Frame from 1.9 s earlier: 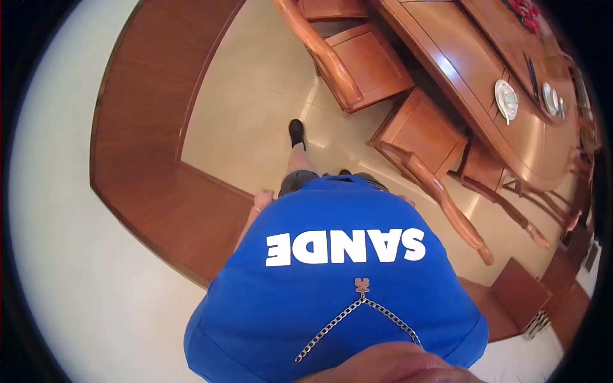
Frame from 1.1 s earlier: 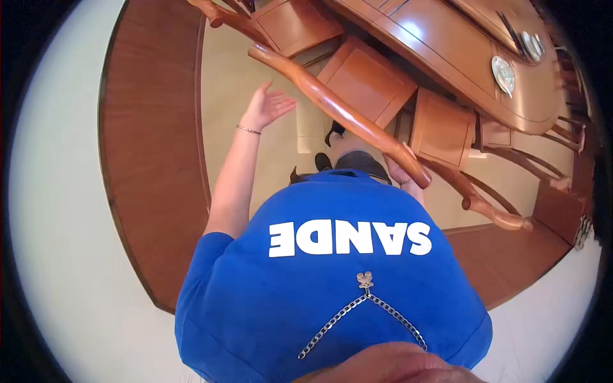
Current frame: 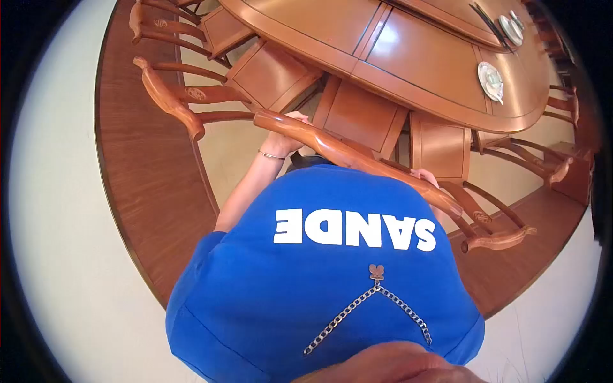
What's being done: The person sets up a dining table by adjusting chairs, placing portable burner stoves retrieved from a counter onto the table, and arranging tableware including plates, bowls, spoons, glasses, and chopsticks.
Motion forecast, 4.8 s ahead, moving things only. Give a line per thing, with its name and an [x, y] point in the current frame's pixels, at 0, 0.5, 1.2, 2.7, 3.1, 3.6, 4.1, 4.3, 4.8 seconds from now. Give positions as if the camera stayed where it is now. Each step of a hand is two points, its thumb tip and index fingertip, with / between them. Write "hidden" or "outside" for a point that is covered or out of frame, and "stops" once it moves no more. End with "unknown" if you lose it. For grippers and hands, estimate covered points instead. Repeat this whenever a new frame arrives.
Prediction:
wooden dining chair: [356, 139] [360, 127] [364, 131] [215, 103] stops
wooden dining chair: [460, 193] [460, 193] [460, 193] [460, 193] [388, 131] [364, 149] [355, 141] [352, 133] [346, 131]
left hand: [302, 116]/[299, 121] [316, 118]/[314, 117] [311, 105]/[309, 109] [355, 94]/[363, 115] [347, 120]/[353, 134] [313, 148]/[312, 155] [299, 143]/[299, 148] [295, 132]/[297, 137] [295, 123]/[295, 128]
right hand: [414, 169]/[419, 175] [425, 151]/[429, 160] [426, 154]/[424, 156] [418, 182]/[411, 181] [470, 161]/[453, 155] [439, 142]/[415, 146] [431, 140]/[428, 146] [429, 135]/[430, 141] [428, 128]/[430, 137]

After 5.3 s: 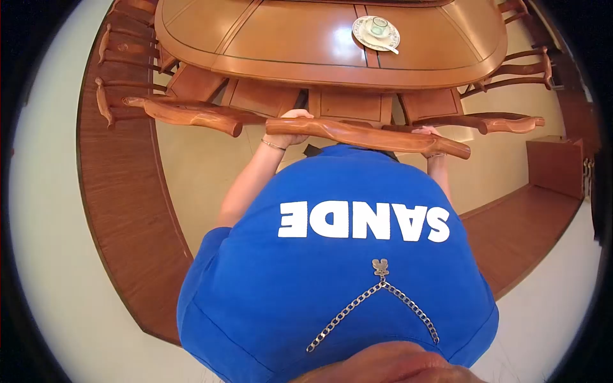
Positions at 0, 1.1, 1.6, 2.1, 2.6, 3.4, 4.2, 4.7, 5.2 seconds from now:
wooden dining chair: [356, 124] [231, 126] [231, 126] [231, 126] [231, 126] [231, 126] [131, 158] [140, 154] [128, 131]
wooden dining chair: [460, 119] [460, 119] [460, 119] [376, 122] [366, 141] [367, 145] [379, 145] stops
left hand: [309, 113]/[309, 117] [306, 162]/[311, 165] [321, 174]/[321, 180] [299, 134]/[318, 144] [312, 136]/[314, 143] [314, 150]/[310, 156] [129, 159]/[114, 161] [134, 155]/[128, 158] [125, 140]/[119, 139]
right hand: [425, 126]/[429, 132] [453, 150]/[441, 149] [452, 151]/[441, 150] [447, 133]/[429, 129] [429, 134]/[414, 137] [438, 136]/[441, 139] [504, 152]/[506, 157] [368, 73]/[377, 66] [297, 33]/[302, 27]

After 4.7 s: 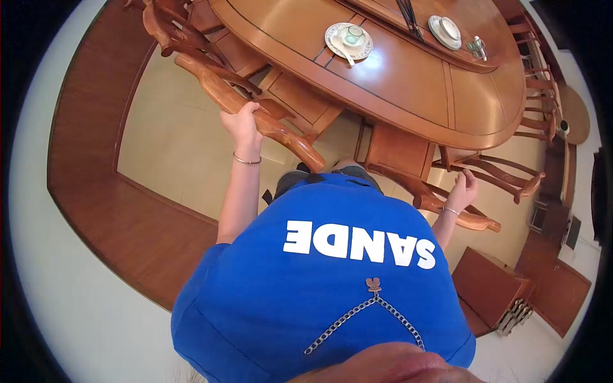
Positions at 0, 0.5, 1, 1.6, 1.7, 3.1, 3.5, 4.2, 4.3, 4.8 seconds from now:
wooden dining chair: [270, 108] [272, 77] [298, 40] stops
small clear drinking glass: [353, 35] [353, 35] [353, 35] [358, 33] [355, 35] [401, 60] [404, 55] [399, 62] stops
white ceramic soup spoon: [342, 51] [342, 51] [342, 51] [342, 51] [342, 51] [341, 54] [348, 44] [402, 16] stops
left hand: [255, 102]/[237, 97] [255, 80]/[237, 70] [258, 82]/[241, 71] [255, 70]/[239, 68] [254, 70]/[238, 69] [353, 60]/[349, 64] [362, 50]/[360, 53] [408, 21]/[404, 25] [407, 21]/[403, 25] [381, 20]/[369, 10]
right hand: [461, 172]/[465, 170] [439, 113]/[441, 109] [395, 82]/[396, 79] [361, 38]/[366, 24] [356, 39]/[360, 24] [396, 61]/[405, 54] [401, 61]/[415, 52] [398, 68]/[410, 62] stops

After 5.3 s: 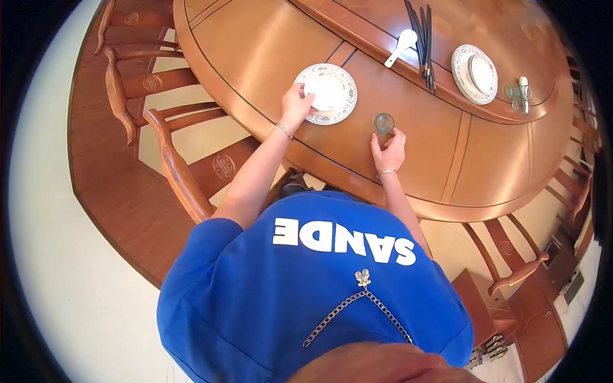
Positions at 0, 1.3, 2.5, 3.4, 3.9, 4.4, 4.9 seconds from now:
small clear drinking glass: [384, 124] [380, 126] [384, 126] [384, 128] [385, 89] outside outside
small white ceramic bowl: [325, 93] [482, 71] [492, 71] stops
white plate with patterned rim: [326, 95] [326, 95] [331, 71] [363, 6] [385, 0] stops
left hand: [314, 96]/[308, 90] [478, 60]/[475, 58] [304, 77]/[301, 74] [339, 20]/[333, 36] [295, 138]/[288, 129] [290, 168]/[267, 134] unknown
right hand: [376, 135]/[393, 128] [376, 136]/[389, 131] [376, 134]/[391, 130] [373, 135]/[396, 126] [370, 86]/[390, 75] outside [288, 100]/[290, 85]

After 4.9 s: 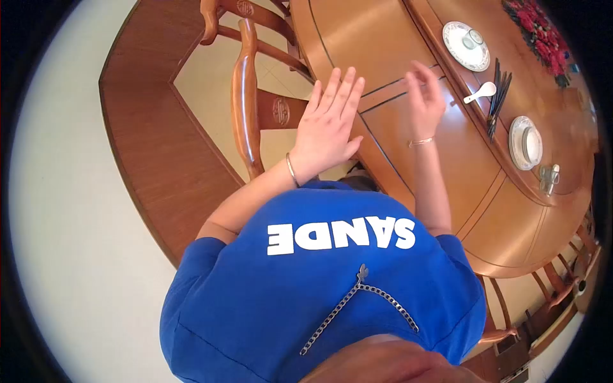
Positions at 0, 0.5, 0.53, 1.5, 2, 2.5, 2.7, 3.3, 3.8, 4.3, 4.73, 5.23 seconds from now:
right hand: [407, 77]/[413, 68] [301, 148]/[306, 140] [298, 151]/[304, 143] [321, 377]/[345, 369] [337, 370]/[357, 370] [377, 371]/[379, 374] [397, 372]/[399, 375] [394, 330]/[393, 327] [403, 334]/[400, 333] [434, 341]/[434, 340] [447, 344]/[446, 339] [444, 359]/[444, 356]

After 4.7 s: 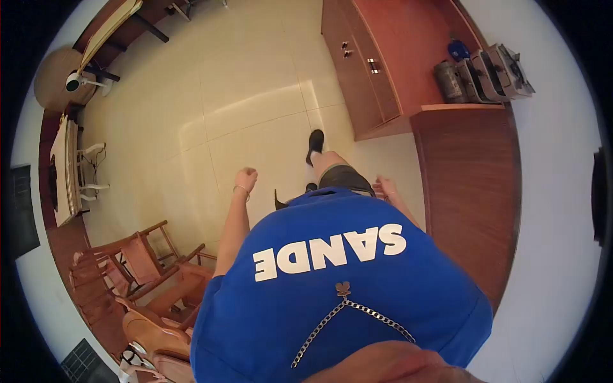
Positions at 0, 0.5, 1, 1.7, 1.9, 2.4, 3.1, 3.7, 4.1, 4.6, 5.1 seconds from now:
left hand: [254, 174]/[254, 173] [224, 165]/[223, 166] [212, 87]/[212, 90] [244, 12]/[242, 14] [262, 5]/[261, 8] outside outside outside [310, 1]/[309, 1] outside outside
right hand: [377, 174]/[375, 180] [375, 66]/[372, 70] [362, 73]/[365, 74] [360, 74]/[360, 75] [359, 77]/[360, 75] [376, 79]/[375, 78] [315, 74]/[312, 76] [319, 38]/[316, 43] [312, 43]/[310, 47] [305, 42]/[304, 46] [299, 53]/[298, 55]

